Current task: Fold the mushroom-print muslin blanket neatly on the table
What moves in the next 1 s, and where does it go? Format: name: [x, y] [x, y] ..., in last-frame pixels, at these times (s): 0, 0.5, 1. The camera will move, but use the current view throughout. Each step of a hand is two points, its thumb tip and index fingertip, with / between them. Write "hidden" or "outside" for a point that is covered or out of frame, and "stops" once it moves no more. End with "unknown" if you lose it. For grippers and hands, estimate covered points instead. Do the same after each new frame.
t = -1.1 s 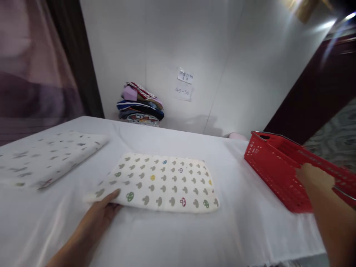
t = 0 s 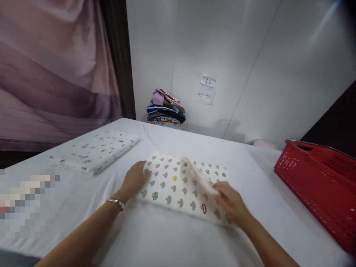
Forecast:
left hand: [149, 171]/[147, 162] [165, 172]/[169, 171] [165, 169]/[163, 169]
right hand: [218, 194]/[213, 191] [223, 222]/[219, 223] [228, 222]/[224, 221]

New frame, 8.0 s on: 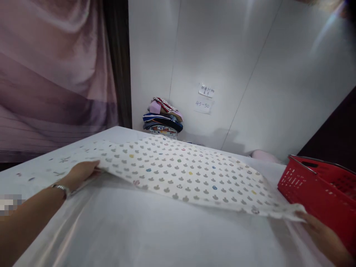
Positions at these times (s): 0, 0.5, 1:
mushroom-print muslin blanket: hidden [187, 177] [180, 177]

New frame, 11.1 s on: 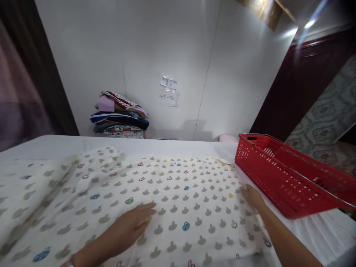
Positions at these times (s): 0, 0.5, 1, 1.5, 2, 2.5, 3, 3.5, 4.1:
mushroom-print muslin blanket: [150, 204] [151, 199] [104, 224] [112, 219] [115, 214] [116, 213] [116, 212] [117, 213] [115, 211]
left hand: [147, 224]/[155, 213] [180, 189]/[182, 190] [141, 179]/[155, 180] [138, 170]/[151, 172] [144, 186]/[142, 191] [144, 183]/[144, 190] [144, 181]/[145, 193] [144, 184]/[146, 189] [145, 184]/[146, 176]
right hand: [242, 187]/[245, 185] [228, 177]/[226, 175] [168, 198]/[165, 203] [143, 192]/[145, 191] [152, 181]/[153, 186] [143, 187]/[148, 190] [144, 186]/[149, 188] [144, 187]/[147, 191] [144, 184]/[144, 187]

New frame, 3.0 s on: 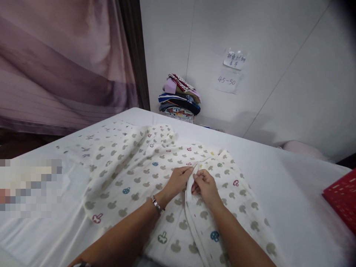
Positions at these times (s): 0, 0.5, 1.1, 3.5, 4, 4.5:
mushroom-print muslin blanket: [169, 185] [169, 186] [168, 184] [206, 207] [193, 220] [186, 235]
left hand: [194, 169]/[193, 180] [193, 171]/[194, 176] [194, 172]/[196, 163] [197, 140]/[192, 141] [176, 138]/[167, 142] [163, 171]/[161, 171]

